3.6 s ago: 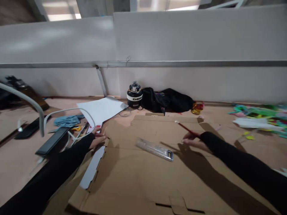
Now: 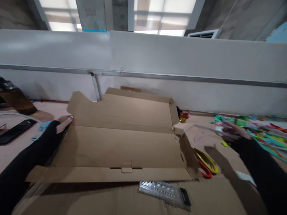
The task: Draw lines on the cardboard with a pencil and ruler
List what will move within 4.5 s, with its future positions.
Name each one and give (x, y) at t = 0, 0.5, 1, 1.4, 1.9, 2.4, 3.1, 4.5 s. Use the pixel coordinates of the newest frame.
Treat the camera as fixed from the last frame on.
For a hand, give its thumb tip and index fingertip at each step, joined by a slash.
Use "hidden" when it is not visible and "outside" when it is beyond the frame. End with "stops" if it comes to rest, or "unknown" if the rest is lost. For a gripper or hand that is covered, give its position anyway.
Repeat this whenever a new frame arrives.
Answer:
red pencil: hidden hidden (138, 139) (125, 139) (120, 136) (119, 140) (107, 156) (127, 130)
small pink eraser: hidden hidden (139, 152) (125, 148) (120, 142) (119, 146) hidden hidden

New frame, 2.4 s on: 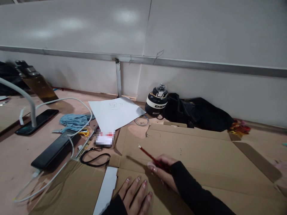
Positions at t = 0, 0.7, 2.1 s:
red pencil: (150, 156) (134, 176) (164, 146)
left hand: (146, 204)/(150, 195) (146, 197)/(150, 193) outside/(150, 197)
right hand: (150, 165)/(152, 169) (148, 165)/(144, 163) (166, 153)/(163, 149)

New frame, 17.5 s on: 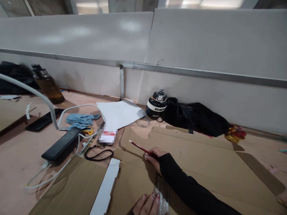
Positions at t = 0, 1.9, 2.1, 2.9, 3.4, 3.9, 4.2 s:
clear plastic ruler: (162, 198) hidden (139, 180) (141, 169) stops
red pencil: (142, 149) (180, 150) (182, 149) (180, 162) (174, 164) (175, 165) (175, 166)
small pink eraser: (146, 156) (178, 161) (179, 160) stops
right hand: (146, 154)/(146, 156) (178, 157)/(175, 153) (180, 151)/(175, 154) (160, 151)/(153, 154) (157, 153)/(152, 155) (156, 154)/(151, 155) (157, 156)/(151, 158)

